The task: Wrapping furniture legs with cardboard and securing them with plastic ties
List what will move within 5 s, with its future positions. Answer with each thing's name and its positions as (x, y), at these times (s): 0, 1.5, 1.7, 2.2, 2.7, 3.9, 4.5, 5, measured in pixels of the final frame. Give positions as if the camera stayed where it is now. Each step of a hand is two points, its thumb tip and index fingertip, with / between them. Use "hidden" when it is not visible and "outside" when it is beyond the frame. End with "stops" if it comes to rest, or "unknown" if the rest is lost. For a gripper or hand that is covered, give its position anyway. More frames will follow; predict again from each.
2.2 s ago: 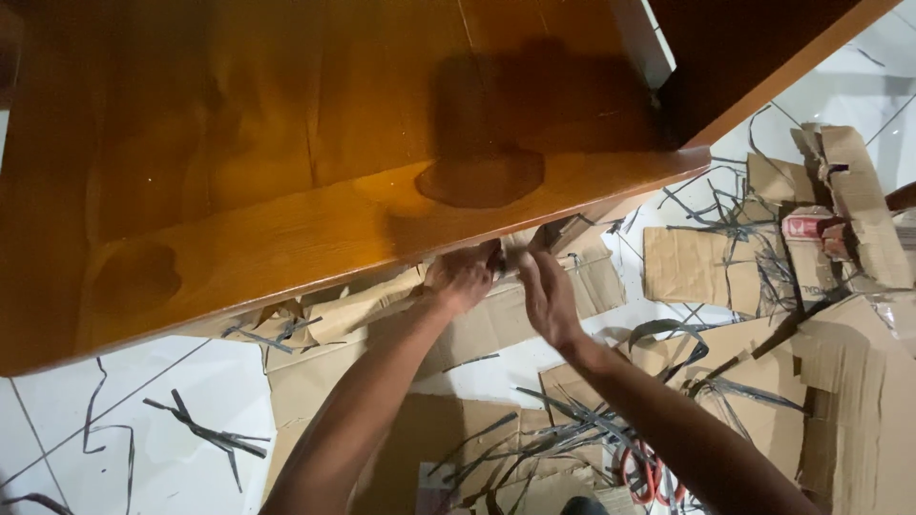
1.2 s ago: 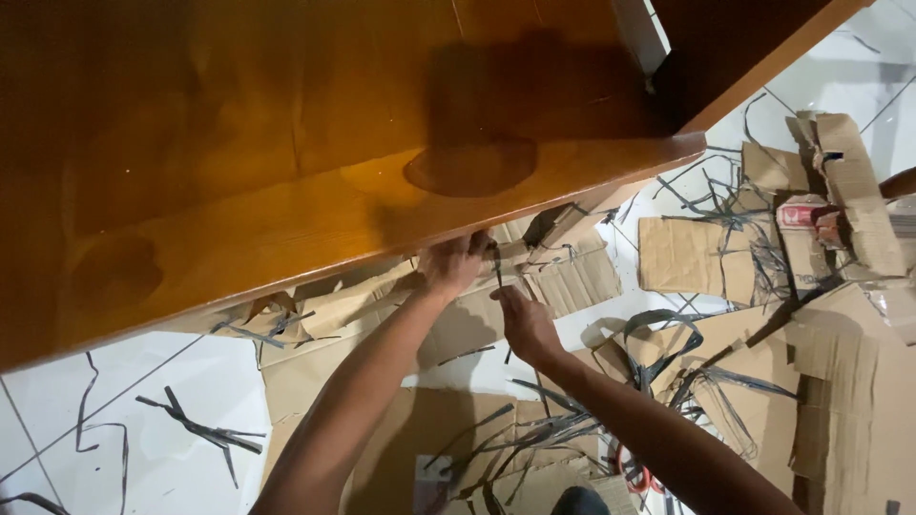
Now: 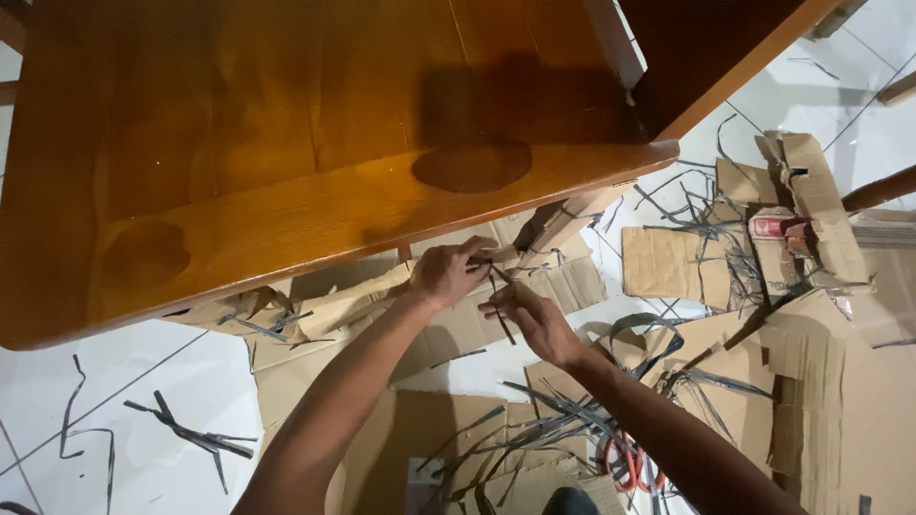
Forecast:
short black plastic tie: (494, 278) (493, 261) (490, 259) (490, 263) (490, 265) (485, 253) stops
left hand: (489, 265)/(489, 250) (489, 271)/(487, 264) (486, 256)/(484, 256) (455, 245)/(459, 239) (475, 260)/(474, 261) (484, 245)/(489, 242) (484, 258)/(486, 247) (485, 260)/(481, 257)
right hand: (504, 308)/(489, 303) (494, 254)/(491, 268) (495, 258)/(496, 267) (508, 287)/(512, 288) (506, 284)/(498, 274) (485, 266)/(481, 261) (492, 257)/(495, 262) (486, 259)/(493, 264)

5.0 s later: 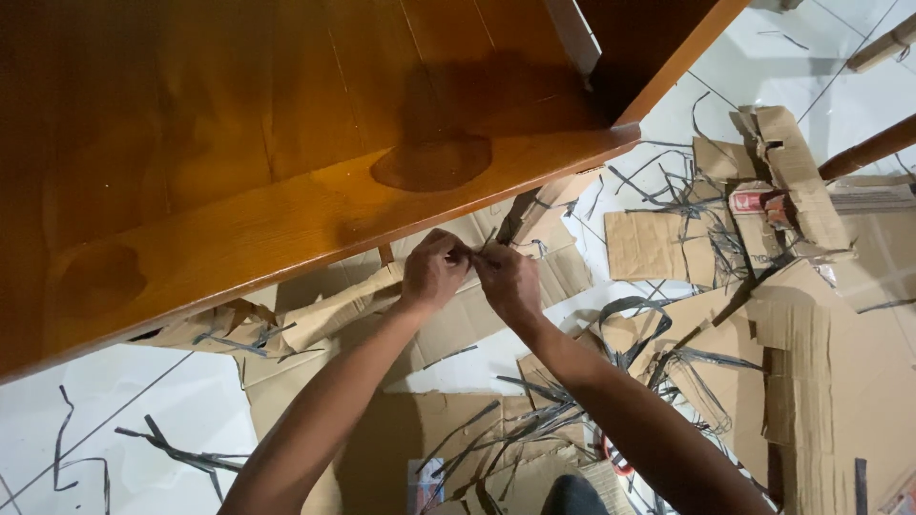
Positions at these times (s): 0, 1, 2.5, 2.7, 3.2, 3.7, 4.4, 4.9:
left hand: (469, 257)/(465, 255) (463, 255)/(463, 254) (460, 249)/(456, 247) (463, 252)/(457, 246) (461, 256)/(462, 246) (524, 305)/(537, 297) (591, 311)/(602, 290) (584, 314)/(586, 279)
right hand: (469, 257)/(477, 261) (472, 264)/(472, 259) (483, 285)/(482, 288) (483, 290)/(482, 294) (511, 303)/(511, 303) (579, 332)/(580, 325) (666, 305)/(668, 302) (650, 242)/(657, 231)

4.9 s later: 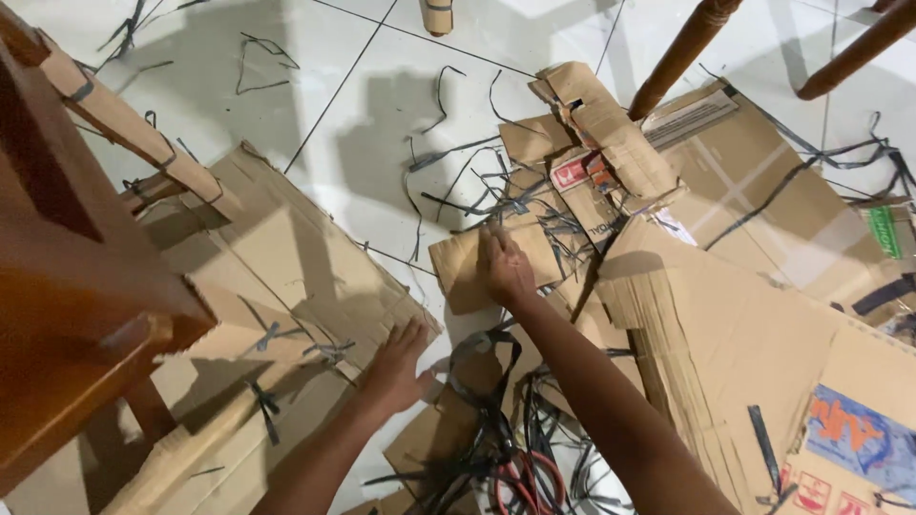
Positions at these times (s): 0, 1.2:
black plastic tie strip: (459, 207) (345, 427)
left hand: (429, 373)/(425, 329) (289, 425)/(306, 428)
right hand: (481, 258)/(485, 243) (359, 468)/(354, 463)

